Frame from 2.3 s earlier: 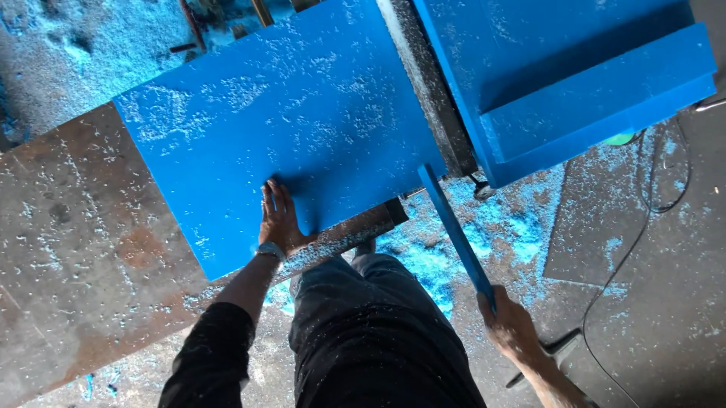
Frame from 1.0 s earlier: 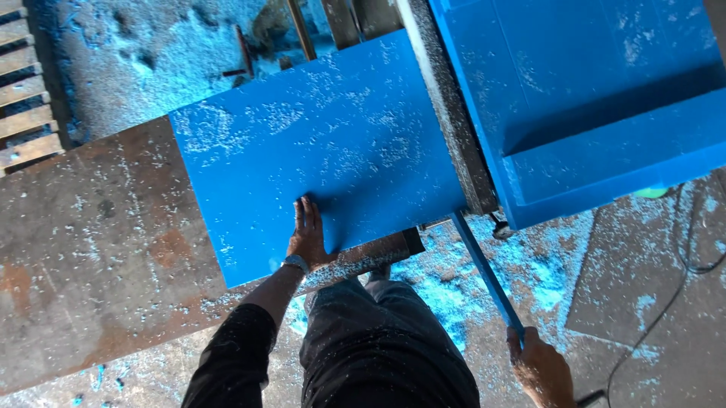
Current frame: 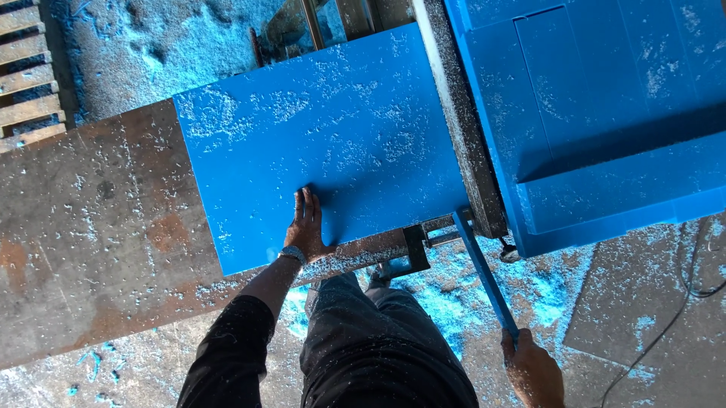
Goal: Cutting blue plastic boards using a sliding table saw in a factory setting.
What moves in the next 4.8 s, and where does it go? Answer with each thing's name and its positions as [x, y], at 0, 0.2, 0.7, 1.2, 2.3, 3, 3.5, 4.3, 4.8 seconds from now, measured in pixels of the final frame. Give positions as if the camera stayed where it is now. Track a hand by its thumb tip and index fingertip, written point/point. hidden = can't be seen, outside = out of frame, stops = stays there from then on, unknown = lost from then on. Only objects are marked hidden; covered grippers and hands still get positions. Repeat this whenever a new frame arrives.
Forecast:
large blue plastic board: [323, 147] [322, 147] [319, 143] [318, 136] [293, 88] [289, 76] [287, 55] [262, 47] [269, 44]
thin blue push stick: [485, 275] [485, 276] [485, 271] [486, 264] [465, 205] [460, 186] [458, 172] [445, 97] [359, 90]
cut blue plastic strip: hidden hidden hidden hidden hidden hidden [392, 28] outside outside
rusty metal sliding saw table: [111, 236] [109, 235] [111, 231] [110, 223] [100, 175] [93, 172] [97, 157] [94, 144] [93, 135]
left hand: [337, 247]/[315, 197] [336, 245]/[314, 196] [335, 242]/[313, 193] [334, 237]/[310, 184] [316, 189]/[292, 134] [313, 176]/[286, 121] [308, 167]/[284, 112] [299, 149]/[269, 94] [306, 136]/[278, 94]
right hand: [506, 339]/[517, 352] [505, 338]/[516, 353] [504, 334]/[516, 348] [504, 328]/[514, 340] [484, 265]/[500, 275] [484, 242]/[498, 251] [472, 235]/[492, 240] [458, 153]/[478, 167] [380, 146]/[383, 155]

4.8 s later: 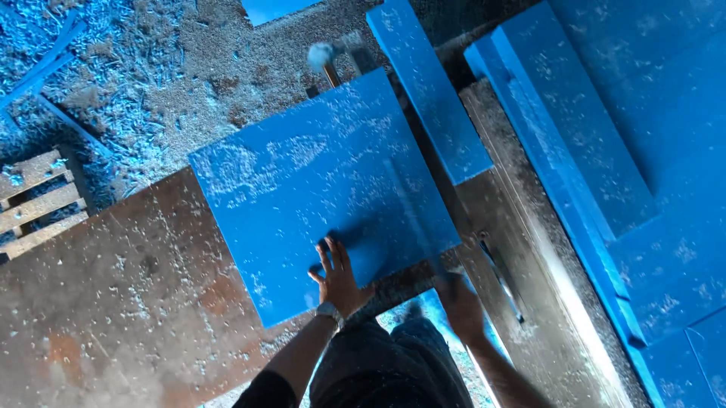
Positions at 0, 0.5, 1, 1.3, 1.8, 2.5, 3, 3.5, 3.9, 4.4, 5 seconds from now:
large blue plastic board: [324, 195] [322, 206] [326, 200] [329, 197] [350, 202] [325, 227] [330, 237] [335, 247] [338, 254] [336, 260] [345, 258]
thin blue push stick: [417, 224] [348, 218] stops
cut blue plastic strip: [429, 91] [429, 91] [413, 87] [431, 70] [564, 214] outside outside outside outside outside outside
rusty metal sliding saw table: [159, 312] [162, 302] [162, 302] [162, 302] [162, 302] [162, 302] [162, 302] [162, 302] [197, 298] [159, 384] [164, 373]
left hand: [372, 283]/[340, 245] [354, 252]/[321, 205] [351, 255]/[320, 204] [356, 250]/[320, 207] [377, 258]/[339, 217] [345, 294]/[328, 266] unknown
right hand: [448, 284]/[450, 289] [402, 172]/[417, 157] [404, 113]/[422, 64] [413, 79]/[427, 47] [563, 213]/[575, 158] [694, 297]/outside [668, 292]/[701, 280] [662, 288]/[687, 275] [683, 280]/[725, 269] [457, 327]/[473, 306] [449, 314]/[471, 302]

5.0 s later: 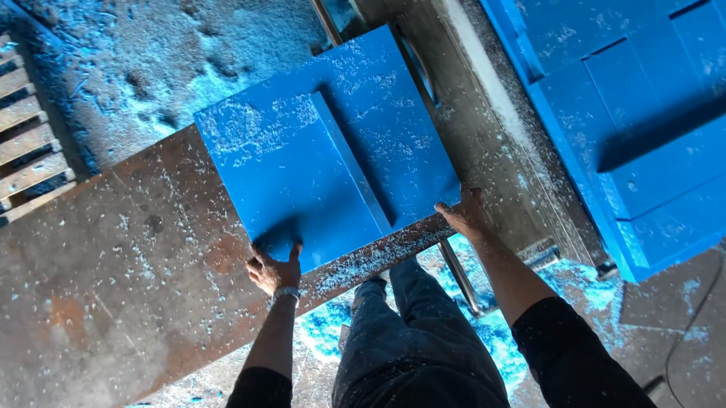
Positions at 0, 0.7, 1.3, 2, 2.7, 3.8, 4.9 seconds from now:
large blue plastic board: [329, 153] [362, 186] [347, 190] [381, 189] [387, 167] [397, 144] [376, 131]
thin blue push stick: [352, 163] [352, 163] [352, 163] [352, 163] [352, 163] [352, 163] [566, 253]
rusty metal sliding saw table: [157, 272] [188, 290] [165, 292] [188, 290] [188, 290] [188, 290] [170, 259]
left hand: [300, 246]/[250, 245] [329, 278]/[283, 276] [319, 282]/[272, 279] [313, 231]/[293, 238] [321, 205]/[298, 209] [339, 196]/[306, 192] [389, 230]/[353, 196]
right hand: [431, 206]/[452, 193] [476, 228]/[482, 214] [469, 138]/[487, 119] [492, 243]/[493, 248] [498, 204]/[495, 224] [473, 191]/[487, 190] [579, 312]/[591, 321]

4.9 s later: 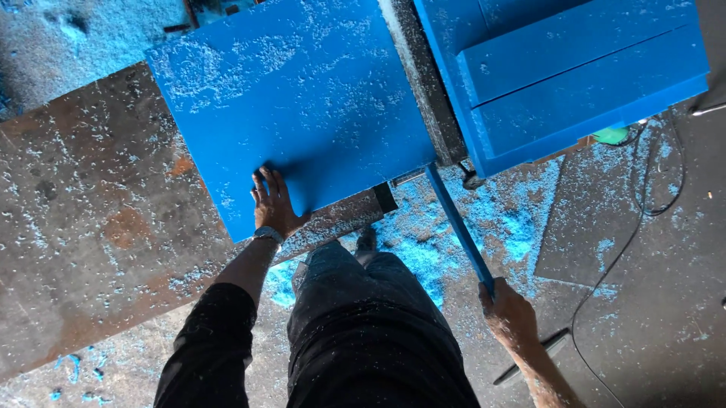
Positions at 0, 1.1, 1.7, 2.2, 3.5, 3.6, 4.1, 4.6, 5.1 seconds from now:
large blue plastic board: [293, 102] [296, 114] [295, 113] [292, 111] [270, 48] [266, 46] [256, 41] [245, 10] outside
thin blue push stick: [462, 230] [464, 243] [464, 243] [461, 238] [442, 169] [439, 167] [426, 155] [417, 127] [412, 114]
rusty metal sliding saw table: [91, 232] [65, 245] [62, 239] [55, 241] [57, 192] [55, 188] [45, 185] [34, 152] [26, 140]
left hand: [313, 206]/[275, 170] [308, 218]/[273, 180] [308, 219]/[273, 180] [306, 218]/[270, 178] [292, 171]/[250, 127] [290, 168]/[248, 124] [284, 159]/[241, 115] [274, 140]/[232, 89] [268, 129]/[224, 76]
right hand: [482, 289]/[493, 297] [482, 298]/[492, 304] [481, 298]/[493, 303] [481, 294]/[494, 300] [464, 235]/[477, 235] [462, 232]/[476, 235] [457, 223]/[470, 225] [447, 197]/[462, 206] [439, 186]/[454, 192]

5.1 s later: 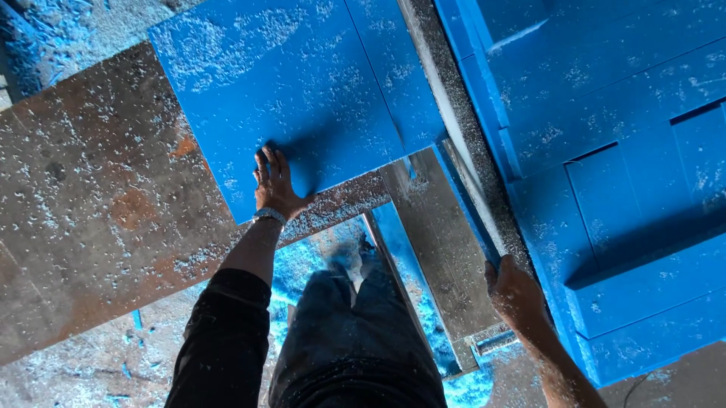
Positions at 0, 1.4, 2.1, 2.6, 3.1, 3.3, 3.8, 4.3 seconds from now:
large blue plastic board: [284, 85] outside outside outside outside outside [285, 69] [285, 69]
thin blue push stick: [467, 210] [286, 38] stops
cut blue plastic strip: [391, 62] outside outside outside [583, 91] [599, 169] [592, 151] [574, 138]
rusty metal sliding saw table: [91, 210] [38, 136] [82, 130] stops
left hand: [314, 199]/[277, 152] [268, 96]/[256, 65] [286, 92]/[256, 24] [295, 100]/[263, 39] [285, 96]/[254, 45] [274, 95]/[250, 60] [266, 151]/[255, 132] [259, 179]/[240, 154]
right hand: [487, 270]/[503, 276] [304, 108]/[326, 107] outside outside [555, 65]/[618, 25] [617, 141]/[641, 130] [600, 105]/[661, 125] [552, 108]/[596, 91]

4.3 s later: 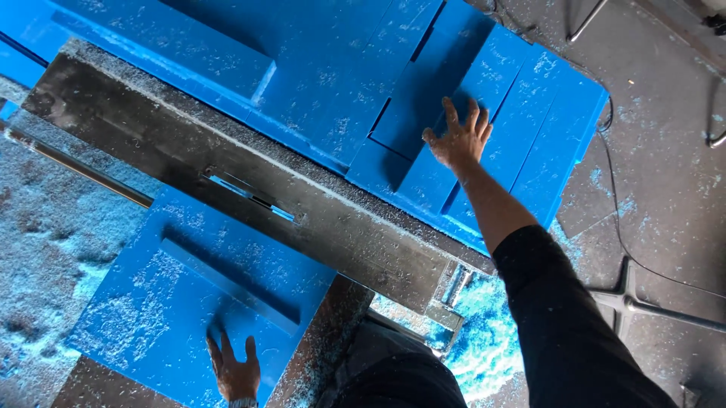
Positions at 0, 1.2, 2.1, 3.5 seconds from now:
large blue plastic board: [204, 312] [179, 302] [240, 283] [238, 260]
cut blue plastic strip: [465, 119] outside stops
rusty metal sliding saw table: [108, 391] outside outside outside
left hand: [249, 340]/[220, 332] [290, 327]/[254, 317] [238, 331]/[217, 349] [204, 312]/[196, 329]
right hand: [427, 131]/[448, 98] [326, 274]/[323, 246] [369, 274]/[362, 237] [391, 249]/[389, 246]

